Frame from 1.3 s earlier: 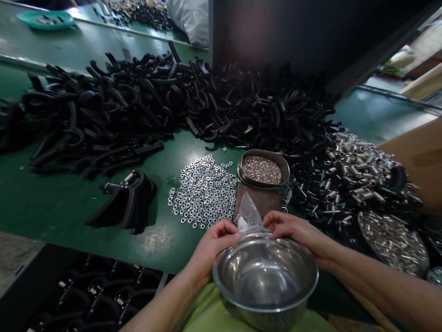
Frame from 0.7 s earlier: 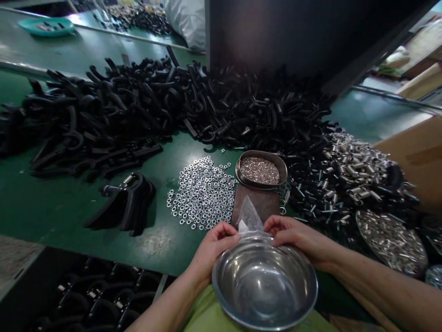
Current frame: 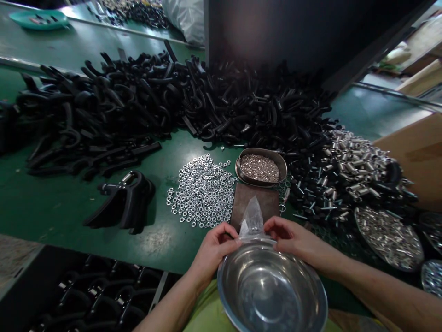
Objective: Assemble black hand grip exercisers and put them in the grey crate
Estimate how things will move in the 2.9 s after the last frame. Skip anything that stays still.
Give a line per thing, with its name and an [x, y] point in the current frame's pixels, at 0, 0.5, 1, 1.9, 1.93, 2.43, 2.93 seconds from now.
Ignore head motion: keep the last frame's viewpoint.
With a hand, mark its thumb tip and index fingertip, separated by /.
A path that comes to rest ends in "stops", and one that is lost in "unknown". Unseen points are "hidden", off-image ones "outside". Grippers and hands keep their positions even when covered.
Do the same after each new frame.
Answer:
empty steel bowl: [272, 290] [289, 285] [271, 164] stops
clear plastic zip bag: [252, 219] [246, 212] [256, 233] [266, 236] [268, 239] [285, 226] [293, 251]
left hand: [242, 242]/[236, 241] [236, 216]/[230, 218] [245, 232]/[236, 220] [257, 251]/[256, 230] [254, 248]/[255, 229] [270, 244]/[273, 232] [276, 233]/[282, 233]
right hand: [272, 249]/[264, 236] [288, 236]/[275, 215] [286, 173]/[289, 168] [278, 231]/[270, 229] [282, 230]/[272, 226] [312, 218]/[305, 218] [314, 237]/[308, 236]

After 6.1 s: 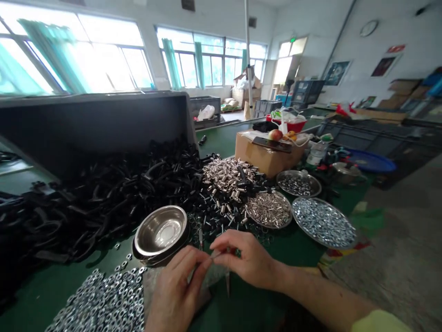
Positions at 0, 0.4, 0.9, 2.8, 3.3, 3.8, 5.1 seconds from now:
empty steel bowl: [162, 231] [162, 231] [162, 231] [162, 231] [162, 231] [162, 231] [216, 242]
clear plastic zip bag: [215, 270] [213, 260] [233, 236] hidden hidden hidden hidden
left hand: [208, 263]/[210, 271] [205, 241]/[197, 224] [230, 248]/[206, 223] unknown
right hand: [214, 265]/[210, 253] [221, 257]/[225, 255] [246, 221]/[239, 204] unknown

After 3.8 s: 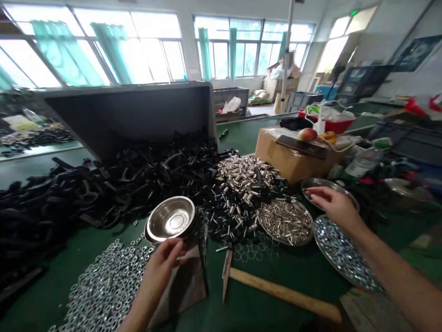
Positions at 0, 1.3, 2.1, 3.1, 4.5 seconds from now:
empty steel bowl: [171, 219] [212, 243] [336, 195] [328, 190] [328, 190]
round steel plate of pins: [285, 221] [285, 221] [285, 221] [285, 223] [225, 215]
left hand: [183, 240]/[182, 241] [200, 264]/[198, 266] [262, 266]/[256, 260] [275, 224]/[264, 227] [206, 223]/[201, 225]
right hand: [309, 195]/[306, 190] [288, 286]/[275, 262] [353, 202]/[356, 202] [296, 201]/[302, 208] unknown

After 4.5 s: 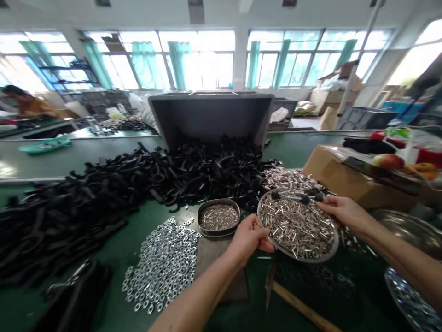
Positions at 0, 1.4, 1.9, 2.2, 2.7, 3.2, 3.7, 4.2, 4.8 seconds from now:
round steel plate of pins: [297, 226] [135, 218] [133, 217] [133, 217] [133, 217] [133, 217] [135, 220] [146, 226] [169, 221]
pile of silver washers: [163, 264] [163, 264] [163, 264] [166, 269] [159, 294] [159, 292] stops
left hand: [273, 227]/[262, 228] [111, 229]/[109, 232] [123, 239]/[123, 239] [151, 244]/[149, 233] [143, 258]/[147, 248] [119, 231]/[114, 241] [126, 238]/[116, 254] [133, 244]/[122, 257] [150, 230]/[142, 235]

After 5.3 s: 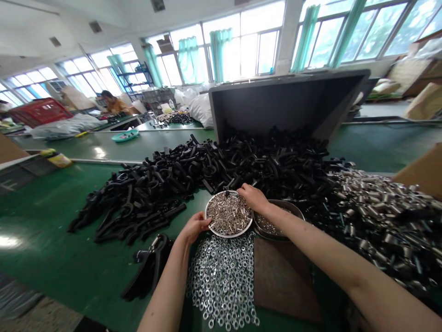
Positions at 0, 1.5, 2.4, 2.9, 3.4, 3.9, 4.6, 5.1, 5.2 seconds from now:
black plastic grip handle: hidden hidden [210, 252] [241, 263] [239, 260] [274, 314] outside stops
steel spring with adjusting screw: hidden hidden hidden [353, 264] [316, 295] [307, 328] [314, 318] [311, 314] [308, 310]
left hand: [214, 219]/[206, 220] [278, 198]/[273, 195] [203, 243]/[208, 248] [234, 265]/[242, 260] [241, 266]/[247, 257] outside/[293, 318] outside/[300, 318] outside/[301, 318] outside/[304, 322]
right hand: [243, 195]/[238, 194] [319, 229]/[313, 227] [358, 257]/[351, 256] [356, 267]/[351, 259] [314, 295]/[317, 284] outside/[302, 321] [312, 319]/[301, 312] [311, 316]/[300, 312] [310, 314]/[299, 311]

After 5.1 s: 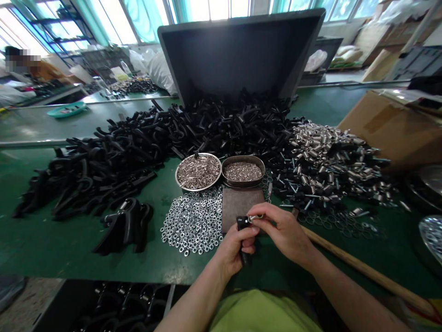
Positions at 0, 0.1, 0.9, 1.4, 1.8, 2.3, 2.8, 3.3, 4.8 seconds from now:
black plastic grip handle: [244, 237] [245, 237] [233, 228] [246, 237] [246, 229] [233, 232] [237, 231] [231, 226] [236, 215]
steel spring with adjusting screw: [255, 218] [255, 219] [241, 209] [237, 208] [234, 208] [231, 207] [231, 206] [223, 204] [236, 200]
thin metal ring: hidden hidden hidden hidden [249, 219] [238, 215] stops
left hand: [260, 231]/[252, 227] [263, 232]/[254, 229] [242, 217]/[244, 223] [248, 215]/[253, 232] [255, 221]/[254, 230] [232, 207]/[237, 218] [234, 209]/[238, 219] [229, 209]/[230, 217] [243, 223]/[233, 207]
right hand: [255, 219]/[247, 219] [255, 219]/[247, 219] [263, 187]/[263, 190] [250, 217]/[248, 221] [257, 210]/[252, 212] [280, 190]/[272, 188] [245, 214]/[247, 219] [240, 218]/[236, 214] [212, 169]/[211, 171]

